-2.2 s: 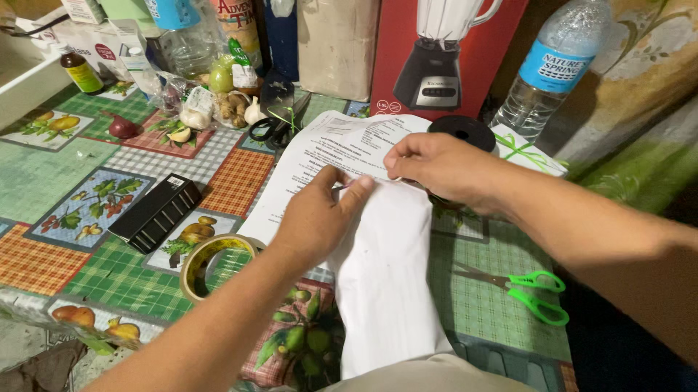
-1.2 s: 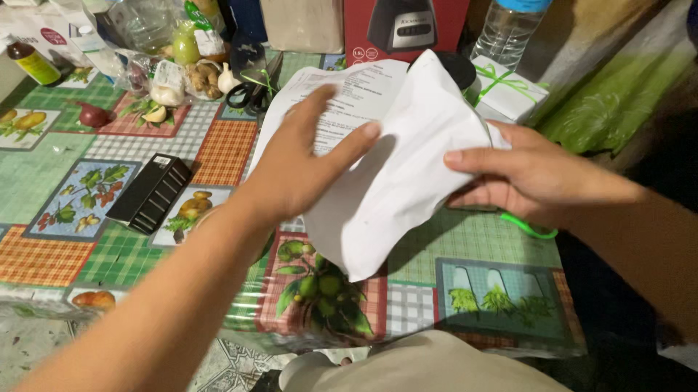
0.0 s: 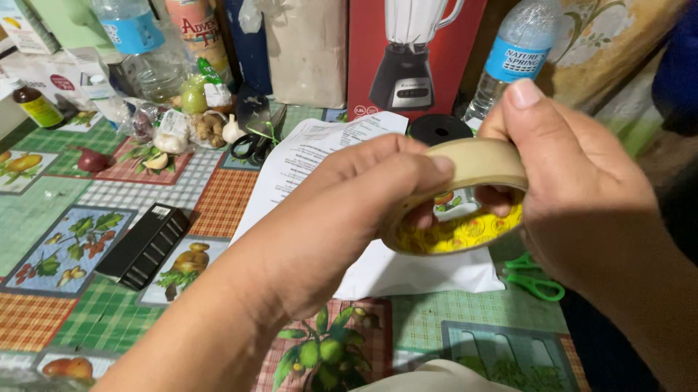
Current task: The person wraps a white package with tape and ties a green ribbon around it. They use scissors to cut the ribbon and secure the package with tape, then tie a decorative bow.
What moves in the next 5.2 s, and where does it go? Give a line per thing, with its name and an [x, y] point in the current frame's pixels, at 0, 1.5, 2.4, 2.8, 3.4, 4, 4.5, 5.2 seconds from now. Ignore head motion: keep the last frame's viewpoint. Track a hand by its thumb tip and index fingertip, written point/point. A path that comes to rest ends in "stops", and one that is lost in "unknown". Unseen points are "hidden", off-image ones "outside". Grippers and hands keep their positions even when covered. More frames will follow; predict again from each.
roll of clear tape with yellow core: [456, 196] [483, 105] [449, 145] [455, 93] [478, 124] [471, 88] [482, 129] [482, 136]
left hand: [434, 166]/[437, 183] [477, 60]/[470, 94] [439, 124]/[427, 144] [399, 38]/[440, 55] [472, 96]/[448, 132] [432, 43]/[477, 61] [473, 109]/[466, 144] [464, 160]/[487, 160]
right hand: [540, 87]/[490, 157] [563, 105]/[516, 126] [496, 145]/[463, 149] [558, 82]/[517, 115] [541, 117]/[501, 125] [567, 92]/[525, 102] [537, 113]/[493, 119] [543, 139]/[501, 131]

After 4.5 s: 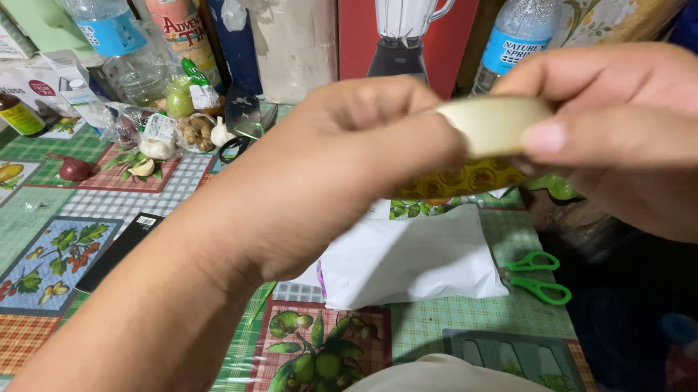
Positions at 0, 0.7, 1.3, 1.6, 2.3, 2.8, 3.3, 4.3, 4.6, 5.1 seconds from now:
roll of clear tape with yellow core: [474, 145] [475, 152] [451, 149] [464, 156] [474, 175] [455, 230] [444, 270] [435, 230] [422, 226] [427, 228]
green-handled scissors: [515, 275] [515, 275] [515, 275] [515, 275] [515, 275] [515, 275] [515, 275] [515, 275] [503, 263] [528, 261]
left hand: [464, 131]/[457, 164] [456, 183]/[481, 180] [448, 94]/[456, 108] [472, 124]/[431, 170] [486, 135]/[456, 187] [444, 130]/[458, 170] [406, 176]/[440, 207] [444, 180]/[455, 193] [431, 173]/[444, 193] [433, 182]/[442, 191]
right hand: [535, 124]/[486, 127] [542, 150]/[495, 141] [504, 147]/[457, 153] [498, 162]/[484, 162] [518, 170]/[476, 170] [521, 172]/[484, 150] [469, 198]/[472, 200] [490, 133]/[497, 131] [538, 298]/[513, 264] [558, 302]/[561, 292]

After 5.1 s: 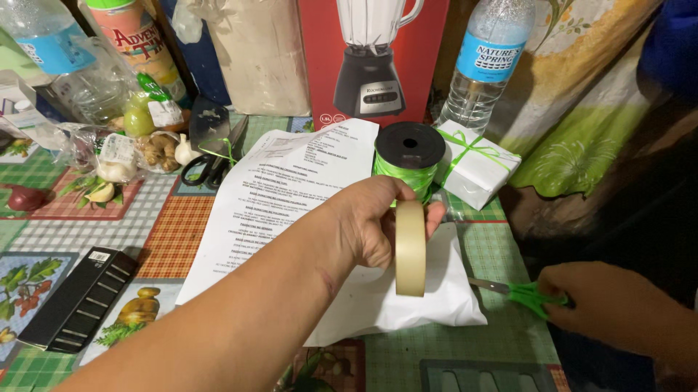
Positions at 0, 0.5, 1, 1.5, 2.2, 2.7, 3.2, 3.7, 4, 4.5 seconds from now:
roll of clear tape with yellow core: [410, 247] [403, 245] [410, 247] [409, 229] [355, 206] [357, 185] [364, 179] [327, 158] [300, 201] [277, 236]
green-handled scissors: [518, 292] [499, 199] [461, 180] [461, 166] [437, 160] [436, 151] [452, 128] [537, 290] [495, 271] [467, 313]
left hand: [414, 196]/[425, 205] [408, 196]/[428, 200] [410, 194]/[429, 199] [399, 169]/[418, 180] [384, 160]/[388, 175] [384, 135]/[381, 151] [381, 104]/[372, 133] [314, 70]/[322, 99] [318, 175]/[322, 167] [282, 255]/[279, 201]
right hand: [553, 316]/[556, 304] [554, 189]/[541, 230] [498, 164]/[500, 195] [492, 160]/[487, 186] [461, 166]/[466, 192] [458, 147]/[430, 177] [502, 119]/[467, 194] [596, 345]/[542, 308] [528, 356]/[526, 289] [489, 385]/[492, 321]

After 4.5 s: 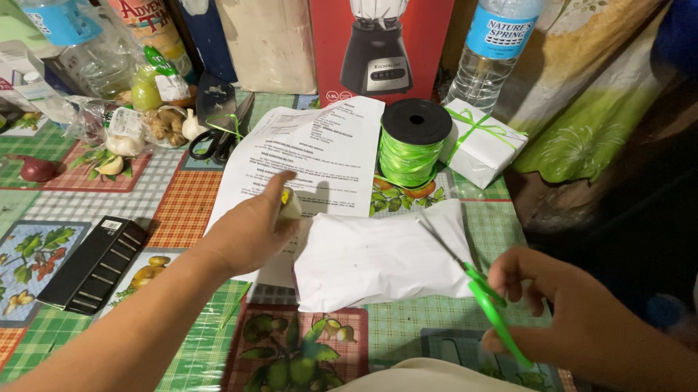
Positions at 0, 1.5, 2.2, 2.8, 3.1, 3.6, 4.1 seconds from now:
white paper-wrapped package: [384, 258] [384, 258] [423, 250] [429, 256] [425, 260] [416, 259] [412, 257]
roll of clear tape with yellow core: [288, 207] [273, 234] stops
green-handled scissors: [471, 274] [467, 354] stops
cut piece of clear tape: hidden [495, 303] [559, 238] [517, 181] [491, 166] [471, 150] hidden
left hand: [291, 227]/[289, 176] [490, 315]/[488, 305] [495, 232]/[470, 127] [516, 235]/[466, 150] [527, 226]/[462, 154] [499, 213]/[451, 148] [492, 199]/[439, 151]
right hand: [489, 348]/[494, 291] [499, 301]/[503, 302] [599, 230]/[602, 212] [521, 194]/[555, 129] [518, 187]/[510, 146] [484, 144]/[482, 149] [567, 125]/[553, 138]

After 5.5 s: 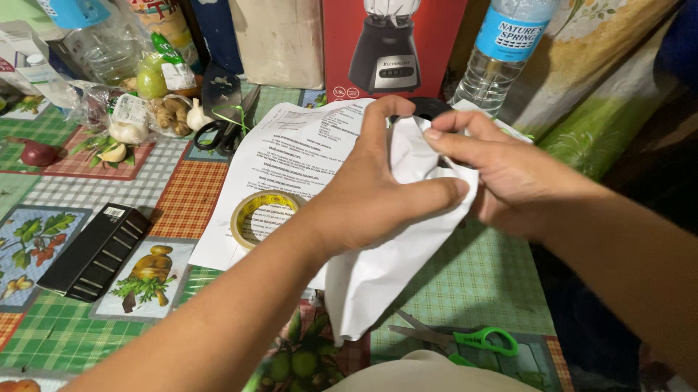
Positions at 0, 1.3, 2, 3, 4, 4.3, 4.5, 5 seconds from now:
white paper-wrapped package: [395, 237] [387, 279] stops
roll of clear tape with yellow core: [267, 221] [422, 189] [400, 201] [411, 189] [377, 194] [371, 174] [376, 170] [385, 175]
left hand: [460, 189]/[407, 108] [353, 197]/[376, 216] [342, 195]/[379, 188] [366, 232]/[402, 210] [368, 243]/[371, 209] [361, 226]/[346, 193] [359, 218]/[336, 188] [378, 228]/[361, 193]
right hand: [433, 129]/[431, 128] [431, 172]/[406, 145] [413, 201]/[392, 159] [455, 159]/[406, 148] [433, 193]/[407, 208] [433, 199]/[394, 184] [409, 201]/[402, 193] [442, 192]/[410, 193]

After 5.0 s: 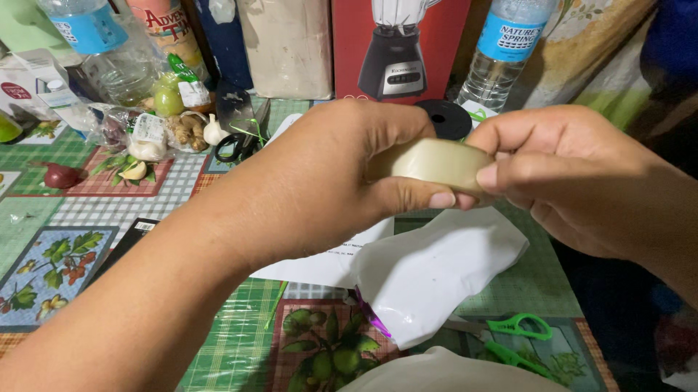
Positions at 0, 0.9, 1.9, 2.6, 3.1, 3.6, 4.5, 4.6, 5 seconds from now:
roll of clear tape with yellow core: [432, 169] [451, 255] [406, 150] [376, 232] [365, 224] [363, 222] [367, 215] [368, 212] [374, 204]
green-handled scissors: [489, 333] [489, 333] [489, 333] [489, 333] [480, 342] [470, 295] [442, 155] [442, 156] [438, 148]
left hand: [454, 208]/[428, 180] [408, 179]/[438, 234] [425, 141]/[411, 191] [409, 193]/[410, 203] [401, 181]/[406, 195] [391, 178]/[394, 191] [392, 160]/[394, 179] [392, 161]/[397, 176] [396, 149]/[413, 163]
right hand: [493, 179]/[458, 184] [514, 173]/[506, 179] [442, 117]/[448, 121] [511, 187]/[530, 194] [528, 371]/[502, 340] [550, 388]/[536, 357] [462, 155]/[442, 187] [459, 166]/[444, 191] [452, 148]/[447, 184]

